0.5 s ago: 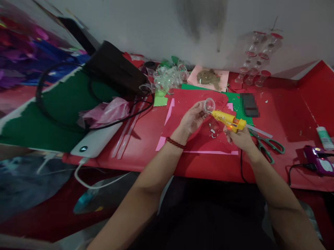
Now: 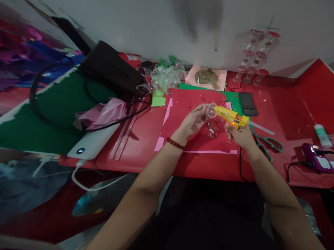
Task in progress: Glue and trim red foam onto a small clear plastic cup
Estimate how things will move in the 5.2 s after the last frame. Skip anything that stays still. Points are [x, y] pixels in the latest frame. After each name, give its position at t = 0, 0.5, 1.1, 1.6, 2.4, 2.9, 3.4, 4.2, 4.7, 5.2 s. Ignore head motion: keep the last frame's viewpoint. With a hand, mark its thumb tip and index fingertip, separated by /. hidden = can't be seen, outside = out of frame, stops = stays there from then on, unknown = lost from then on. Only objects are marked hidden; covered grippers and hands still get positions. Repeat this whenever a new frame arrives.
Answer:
small clear plastic cup: [210, 111] [211, 111] [212, 112] [211, 112] [203, 104] [201, 103] [184, 97] [189, 102] stops
yellow hot glue gun: [232, 117] [233, 117] [236, 114] [235, 116] [280, 116] [282, 124] stops
left hand: [208, 108]/[210, 106] [208, 107]/[209, 106] [208, 108]/[210, 107] [208, 107]/[209, 107] [196, 100]/[198, 100] [194, 98]/[196, 99] [176, 96]/[182, 95] [183, 100]/[188, 99] stops
right hand: [221, 123]/[227, 130] [223, 121]/[229, 128] [227, 119]/[230, 127] [225, 119]/[229, 128] [265, 118]/[269, 122] [277, 124]/[279, 128] [222, 135]/[217, 137] [242, 90]/[239, 91] unknown

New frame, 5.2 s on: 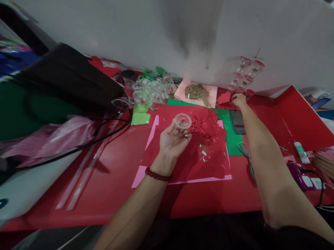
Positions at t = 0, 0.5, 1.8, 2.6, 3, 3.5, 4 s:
small clear plastic cup: [182, 122] [183, 121] [197, 137] [198, 140] [200, 131] [205, 132] [207, 129]
red foam square: [225, 98] [236, 101] [205, 135] [205, 136] [209, 130] stops
left hand: [175, 122]/[181, 120] [177, 120]/[182, 119] [195, 132]/[192, 124] [196, 134]/[193, 127] [203, 132]/[196, 126] [208, 138]/[198, 123] [216, 141]/[200, 118]
right hand: [230, 103]/[230, 101] [237, 97]/[237, 97] [211, 145]/[199, 137] [212, 149]/[215, 126] [210, 141]/[214, 129] [214, 134]/[213, 129] [215, 132]/[215, 131]

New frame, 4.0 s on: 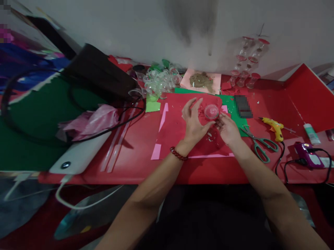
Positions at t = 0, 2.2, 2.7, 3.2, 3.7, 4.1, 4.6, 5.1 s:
small clear plastic cup: [211, 112] [190, 103] [205, 110] [204, 114] [202, 118] [203, 120] [208, 116] [211, 115]
red foam square: [213, 110] [221, 90] stops
red foam square: hidden [246, 84] [213, 107] [209, 110] [205, 111] [206, 113] [211, 112] [212, 113]
left hand: [219, 121]/[203, 100] [185, 104]/[184, 105] [204, 111]/[202, 104] [206, 114]/[201, 105] [203, 116]/[199, 106] [204, 119]/[202, 106] [207, 114]/[204, 110] [207, 115]/[205, 113]
right hand: [218, 114]/[219, 115] [246, 82]/[248, 86] [218, 112]/[213, 107] [211, 118]/[205, 110] [207, 120]/[200, 111] [205, 123]/[201, 106] [215, 115]/[207, 110] [216, 112]/[216, 114]

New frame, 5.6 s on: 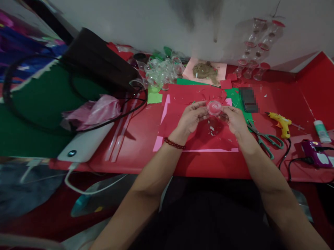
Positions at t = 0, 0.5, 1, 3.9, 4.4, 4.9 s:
small clear plastic cup: [214, 108] [213, 108] [213, 110] hidden hidden [206, 122]
red foam square: [214, 107] [213, 107] [214, 109] hidden hidden [208, 120]

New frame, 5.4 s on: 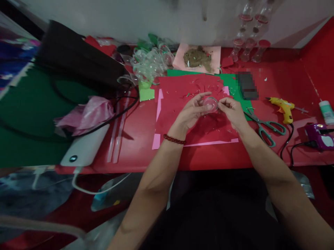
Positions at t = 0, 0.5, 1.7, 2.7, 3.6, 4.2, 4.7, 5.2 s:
small clear plastic cup: [210, 105] [206, 109] [205, 110] [208, 104] [210, 104] [206, 105] [208, 109] [209, 109]
left hand: [212, 109]/[210, 95] [208, 114]/[208, 103] [207, 115]/[207, 104] unknown
right hand: [214, 103]/[218, 107] [210, 111]/[214, 113] [210, 110]/[215, 113] [212, 106]/[214, 108] [214, 106]/[215, 108] [211, 108]/[214, 112] [215, 106]/[217, 107] [213, 106]/[218, 109]

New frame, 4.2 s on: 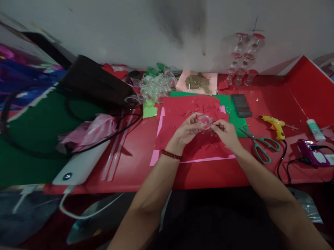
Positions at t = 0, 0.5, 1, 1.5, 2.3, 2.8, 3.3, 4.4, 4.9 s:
left hand: [205, 126]/[203, 117] [209, 129]/[209, 120] [211, 131]/[211, 118] [206, 123]/[207, 115] [203, 123]/[208, 114] [203, 117]/[208, 114] [204, 120]/[203, 115] [208, 119]/[206, 120] [209, 120]/[208, 121]
right hand: [209, 125]/[212, 129] [213, 123]/[214, 124] [211, 124]/[216, 126] [212, 125]/[215, 125] [210, 124]/[214, 128] [212, 122]/[212, 126] [216, 125]/[208, 123] [213, 121]/[219, 120] [221, 115]/[222, 123]

